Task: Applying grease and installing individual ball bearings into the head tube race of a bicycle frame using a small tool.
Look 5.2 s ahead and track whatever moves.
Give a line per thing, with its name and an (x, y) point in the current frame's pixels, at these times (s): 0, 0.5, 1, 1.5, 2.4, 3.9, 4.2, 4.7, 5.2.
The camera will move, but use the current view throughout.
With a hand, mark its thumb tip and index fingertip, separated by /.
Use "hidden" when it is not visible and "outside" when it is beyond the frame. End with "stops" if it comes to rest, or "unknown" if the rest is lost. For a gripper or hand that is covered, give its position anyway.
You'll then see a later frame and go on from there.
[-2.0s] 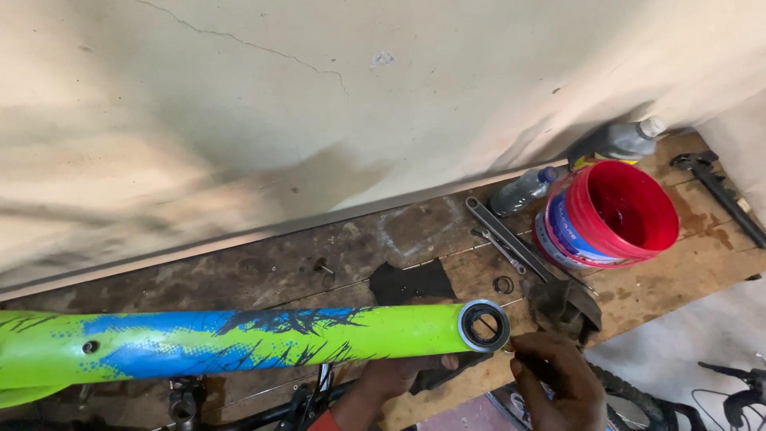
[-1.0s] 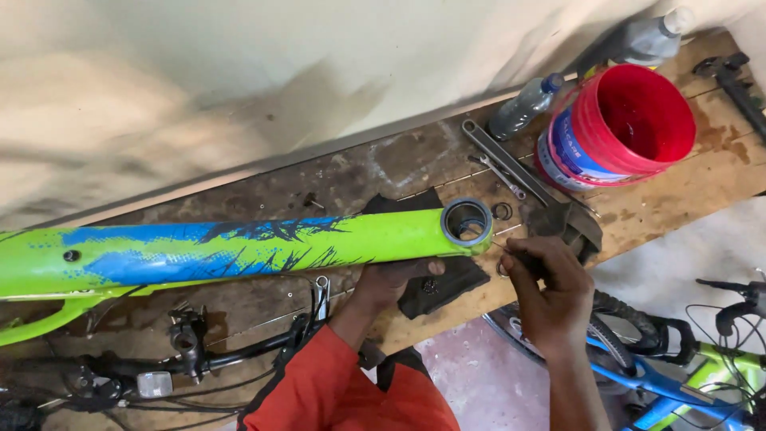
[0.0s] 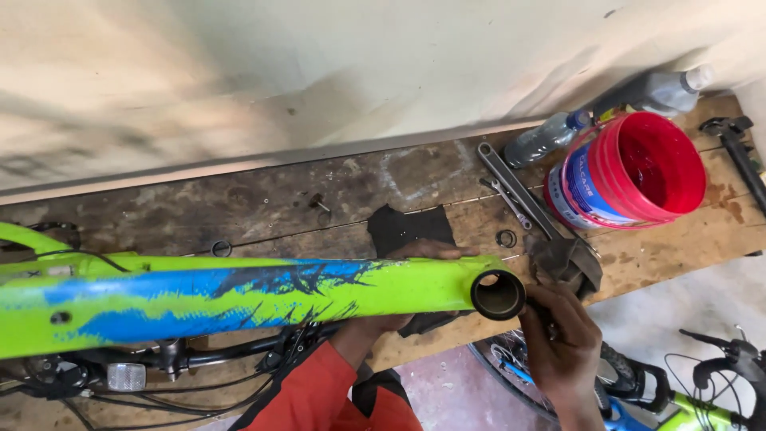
green and blue bicycle frame: (245, 296) (242, 274) (237, 292) (225, 301) (221, 300) (223, 302) (224, 302) (217, 294) (215, 300)
left hand: (424, 280)/(452, 257) (453, 300)/(451, 238) (407, 303)/(452, 241) (392, 310)/(448, 244) (396, 320)/(452, 245) (399, 302)/(451, 244) (400, 317)/(450, 244) (411, 310)/(452, 245) (418, 299)/(454, 249)
right hand: (521, 305)/(523, 294) (526, 293)/(527, 280) (526, 289)/(527, 280) (532, 287)/(533, 280) (541, 266)/(531, 260) (540, 256)/(528, 258) (538, 256)/(524, 257) (531, 265)/(522, 259) (544, 270)/(541, 263)

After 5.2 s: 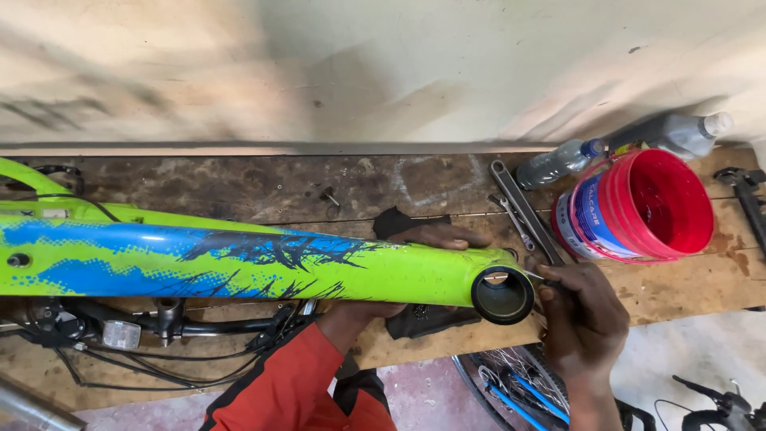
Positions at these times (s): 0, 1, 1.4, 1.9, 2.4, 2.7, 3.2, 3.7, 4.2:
green and blue bicycle frame: (231, 261) (227, 267) (224, 272) (213, 280) (223, 274) (231, 261) (222, 254) (190, 262) (191, 261)
small thin metal tool: (534, 275) (532, 284) (533, 278) (521, 266) (531, 267) hidden hidden hidden hidden
left hand: (422, 288)/(463, 247) (391, 311)/(462, 248) (384, 317)/(460, 252) (390, 332)/(464, 264) (412, 323)/(470, 265) (429, 297)/(481, 258) (451, 262)/(484, 244) (395, 308)/(459, 245) (410, 281)/(457, 246)
right hand: (546, 284)/(545, 276) (544, 290)/(541, 283) (547, 284)/(541, 278) (525, 262)/(526, 264) (536, 268)/(540, 262) (532, 284)/(536, 280) (550, 286)/(550, 293) (550, 286)/(549, 289) (557, 287)/(551, 288)

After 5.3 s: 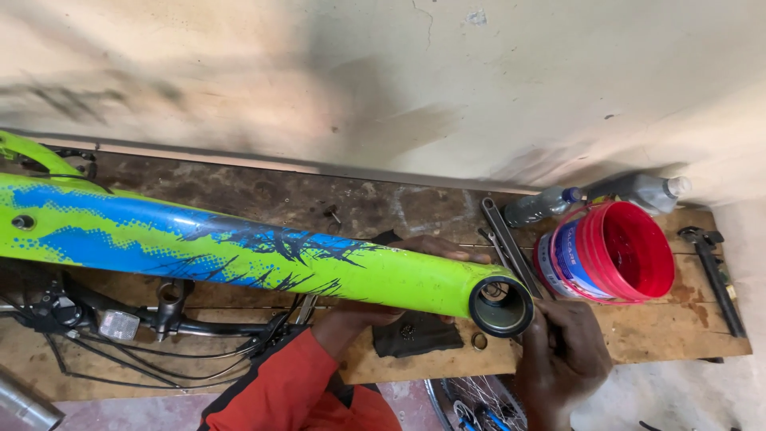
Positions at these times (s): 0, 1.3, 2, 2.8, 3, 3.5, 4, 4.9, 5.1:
green and blue bicycle frame: (236, 249) (239, 248) (246, 242) (245, 240) (245, 242) (259, 247) (265, 250) (259, 255) (257, 257)
left hand: (428, 291)/(462, 258) (431, 269)/(463, 257) (445, 276)/(487, 261) (440, 282)/(482, 262) (435, 282)/(478, 262) (367, 276)/(398, 265) (361, 285)/(393, 272) stops
right hand: (537, 306)/(531, 308) (540, 304)/(532, 311) (534, 306)/(521, 317) (506, 313)/(507, 296) (497, 314)/(488, 302) (486, 311)/(477, 311) (478, 302)/(490, 287) (486, 308)/(481, 316) (482, 305)/(477, 323)

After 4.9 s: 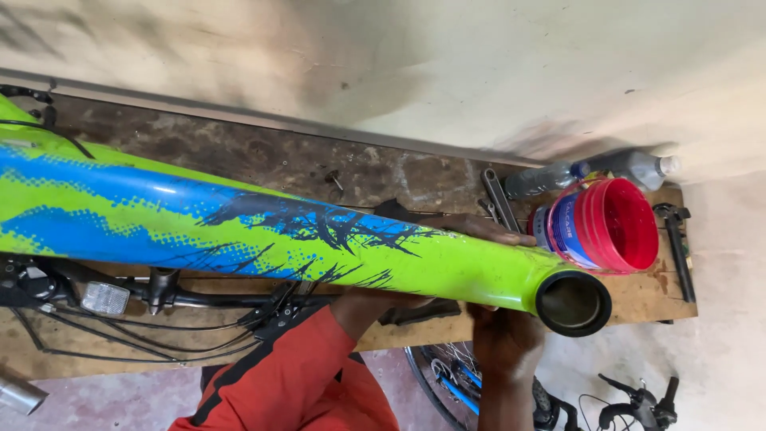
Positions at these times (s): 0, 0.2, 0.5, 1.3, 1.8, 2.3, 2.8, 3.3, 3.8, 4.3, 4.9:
left hand: (362, 266)/(396, 250) (366, 264)/(399, 248) (363, 258)/(396, 241) (359, 260)/(394, 241) (357, 260)/(392, 239) (355, 261)/(391, 239) (349, 260)/(386, 236) (346, 263)/(384, 237) (345, 266)/(382, 239) (342, 266)/(380, 238) (439, 323)/(507, 256)
right hand: (502, 294)/(496, 301) (499, 291)/(489, 307) (502, 300)/(492, 325) (496, 292)/(491, 306) (508, 298)/(495, 315) (505, 297)/(495, 317) (509, 294)/(497, 310) (514, 301)/(500, 317) (512, 296)/(495, 316) (512, 297)/(495, 314) (523, 291)/(532, 276)

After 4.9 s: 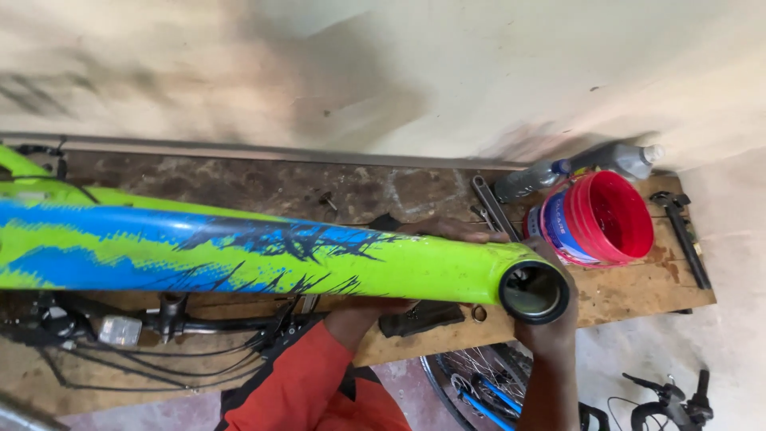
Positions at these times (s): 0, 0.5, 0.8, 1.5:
small thin metal tool: hidden hidden (563, 296) (517, 298)
left hand: (407, 308)/(471, 242) (417, 287)/(481, 238) (418, 276)/(479, 241) (452, 288)/(466, 241)
right hand: (508, 281)/(515, 266) (515, 285)/(507, 275) (552, 297)/(555, 286) (546, 302)/(525, 301)

